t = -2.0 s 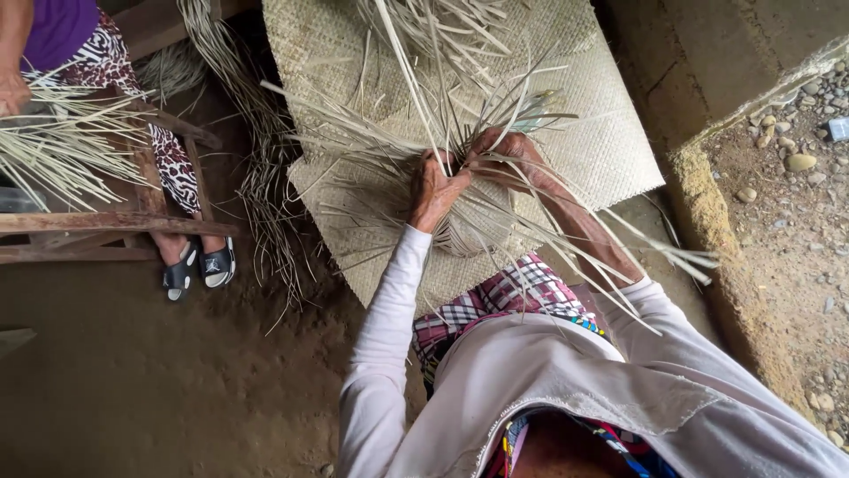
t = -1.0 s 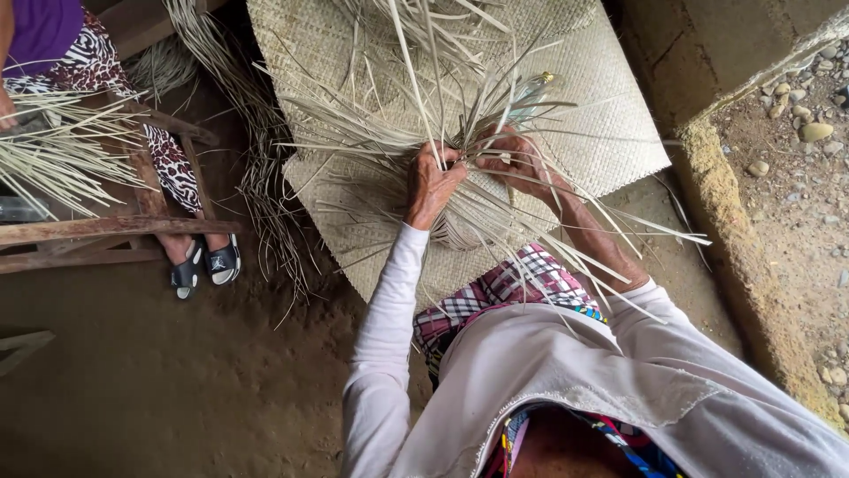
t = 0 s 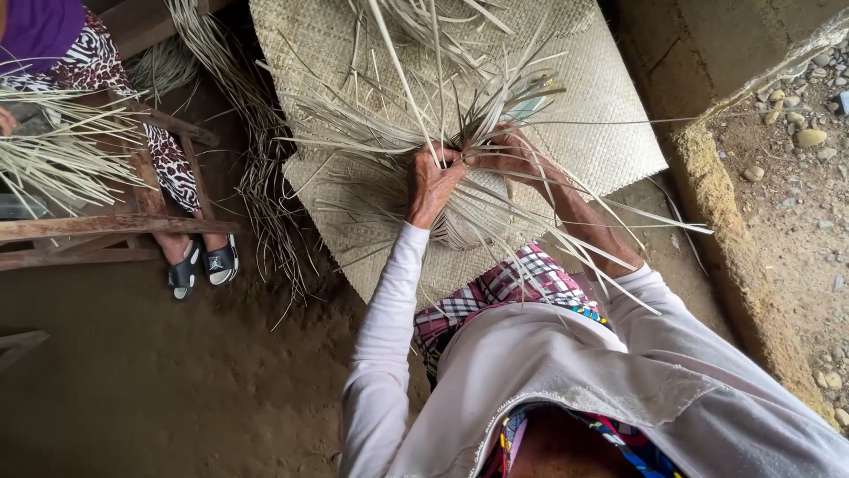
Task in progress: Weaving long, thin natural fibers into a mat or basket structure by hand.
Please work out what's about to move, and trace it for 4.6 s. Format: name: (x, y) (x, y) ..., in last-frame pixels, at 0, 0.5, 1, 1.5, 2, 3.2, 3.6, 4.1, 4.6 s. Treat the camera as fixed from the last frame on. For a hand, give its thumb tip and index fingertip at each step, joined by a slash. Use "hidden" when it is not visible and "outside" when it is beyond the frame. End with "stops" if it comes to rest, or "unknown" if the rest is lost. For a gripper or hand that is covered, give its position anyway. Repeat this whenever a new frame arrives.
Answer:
left hand: (458, 162)/(457, 158) (456, 161)/(455, 158) (459, 160)/(454, 157) (469, 154)/(465, 149) (458, 150)/(453, 147) (505, 196)/(500, 174) (508, 212)/(508, 192) (510, 209)/(507, 193) (513, 218)/(509, 197)
right hand: (466, 169)/(471, 164) (479, 159)/(480, 156) (471, 158)/(479, 161) (465, 147)/(472, 143) (500, 124)/(476, 134) (516, 179)/(506, 186) (480, 166)/(472, 175) (466, 155)/(462, 158) (462, 163)/(466, 160)

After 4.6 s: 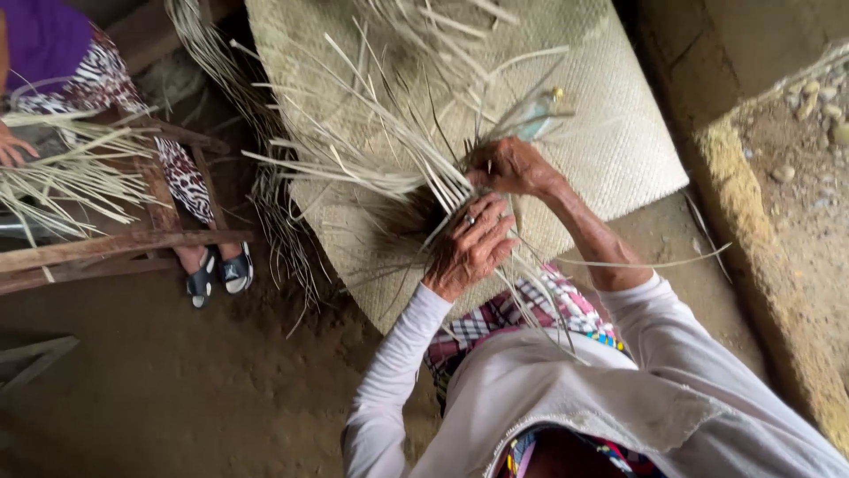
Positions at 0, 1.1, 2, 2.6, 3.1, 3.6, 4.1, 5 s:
left hand: (519, 239)/(514, 216) (507, 216)/(486, 189) (461, 157)/(459, 150) (467, 166)/(460, 172) (469, 179)/(458, 176) (428, 187)/(419, 180) (262, 249)/(256, 256) (441, 192)/(437, 195)
right hand: (467, 176)/(471, 172) (477, 184)/(482, 186) (474, 183)/(472, 171) (473, 183)/(470, 173) (461, 179)/(464, 176) (460, 178)/(462, 172) (460, 171)/(462, 166) (489, 183)/(481, 160)

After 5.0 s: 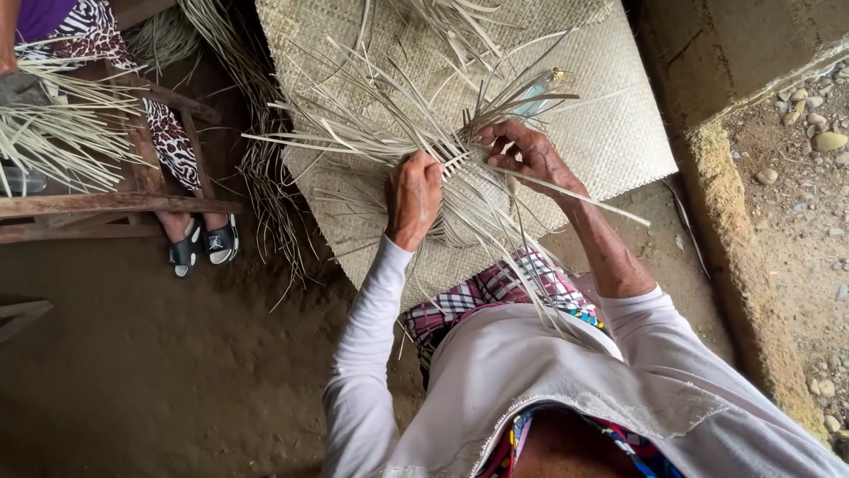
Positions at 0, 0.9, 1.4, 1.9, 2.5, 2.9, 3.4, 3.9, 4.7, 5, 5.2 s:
left hand: (439, 167)/(434, 171) (448, 185)/(444, 170) (444, 184)/(442, 168) (446, 185)/(442, 168) (446, 186)/(443, 168) (445, 185)/(440, 168) (446, 183)/(444, 172) (449, 175)/(439, 164) (451, 169)/(438, 139) (450, 172)/(444, 148) (451, 172)/(450, 162)
right hand: (488, 161)/(482, 136) (466, 150)/(463, 141) (471, 147)/(473, 144) (466, 159)/(464, 155) (460, 173)/(459, 163) (449, 185)/(450, 177) (437, 174)/(451, 169) (455, 185)/(451, 182) (453, 167)/(455, 153) (443, 169)/(447, 163) (448, 171)/(452, 167)

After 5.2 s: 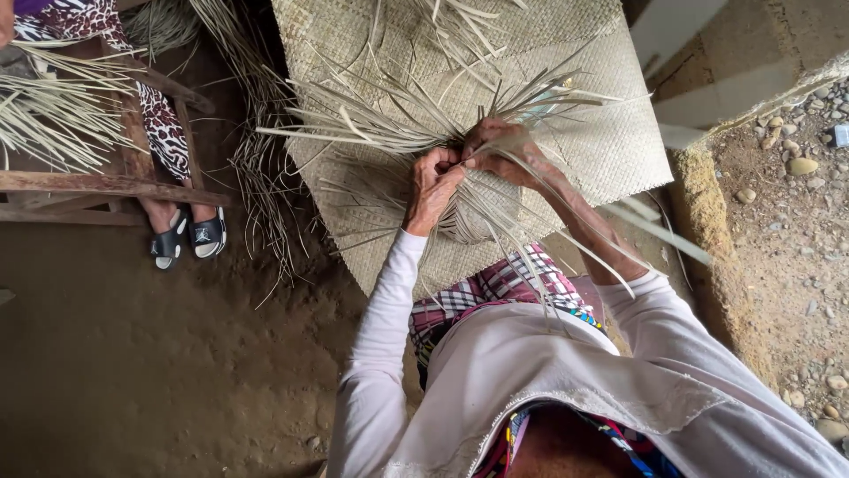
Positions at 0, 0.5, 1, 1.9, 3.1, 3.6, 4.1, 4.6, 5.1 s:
left hand: (461, 168)/(460, 158) (461, 162)/(459, 155) (458, 159)/(458, 152) (467, 154)/(454, 146) (468, 159)/(466, 143) (470, 158)/(468, 151) (466, 151)/(464, 149) (470, 151)/(466, 151) (478, 160)/(474, 148)
right hand: (462, 163)/(465, 160) (470, 153)/(473, 154) (483, 162)/(478, 151) (484, 150)/(481, 138) (476, 150)/(487, 144) (473, 145)/(477, 147) (488, 160)/(487, 155) (484, 150)/(484, 146) (485, 153)/(487, 148)

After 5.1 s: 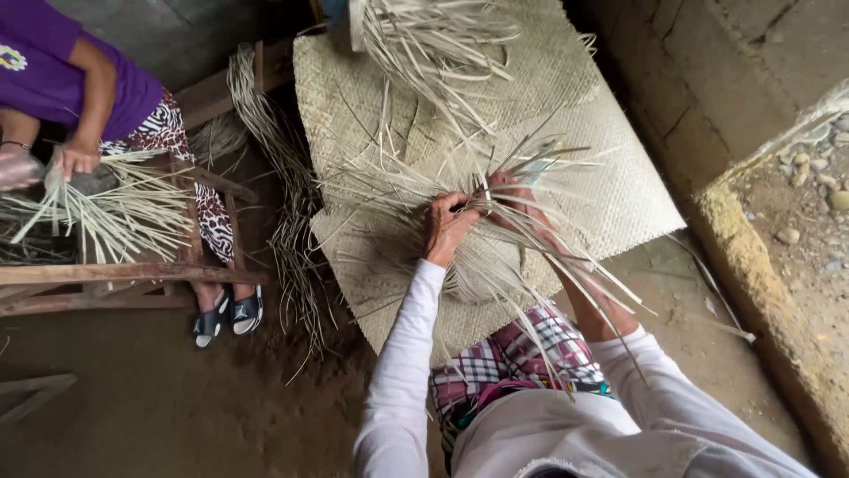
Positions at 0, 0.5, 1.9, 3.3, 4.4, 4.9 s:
partly woven straw basket with loose fiber ends: (480, 239) (463, 214) (472, 193) (464, 204) (468, 214) (466, 200)
left hand: (479, 213)/(475, 203) (405, 145)/(388, 145) (506, 201)/(496, 170) (449, 189)/(444, 194) (455, 203)/(455, 199) (468, 193)/(459, 180)
right hand: (480, 207)/(482, 203) (495, 263)/(488, 255) (483, 234)/(483, 232) (469, 250)/(473, 247) (464, 181)/(468, 178) (500, 230)/(496, 229)

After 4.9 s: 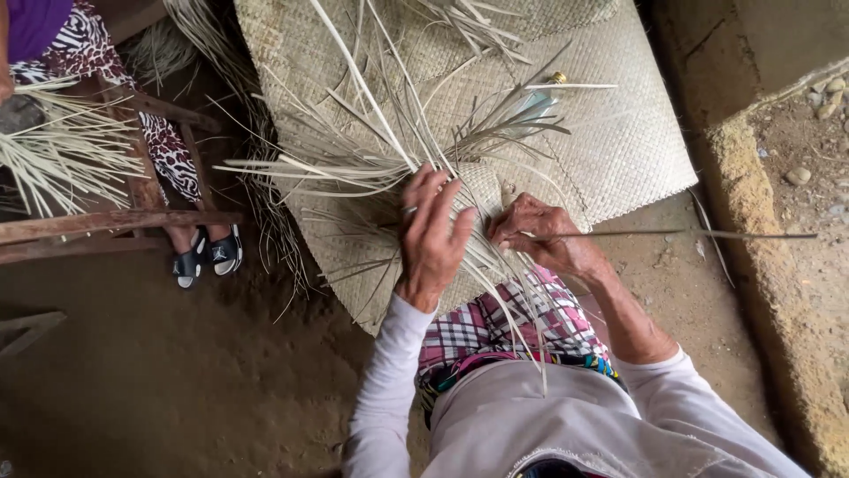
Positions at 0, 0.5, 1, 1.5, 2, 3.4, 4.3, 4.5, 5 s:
partly woven straw basket with loose fiber ends: (464, 207) (466, 197) (474, 201) (455, 190) (454, 202) (454, 210) (466, 202) (462, 206) (454, 206)
left hand: (468, 202)/(458, 183) (498, 198)/(477, 169) (508, 206)/(484, 176) (483, 190)/(458, 179) (423, 182)/(415, 193) (432, 190)/(426, 181) stops
right hand: (502, 244)/(498, 244) (465, 153)/(469, 149) (474, 155)/(478, 160) (418, 228)/(420, 228) (494, 178)/(489, 175) (449, 208)/(443, 175) (501, 234)/(496, 161) (465, 197)/(454, 159) (447, 203)/(435, 180)

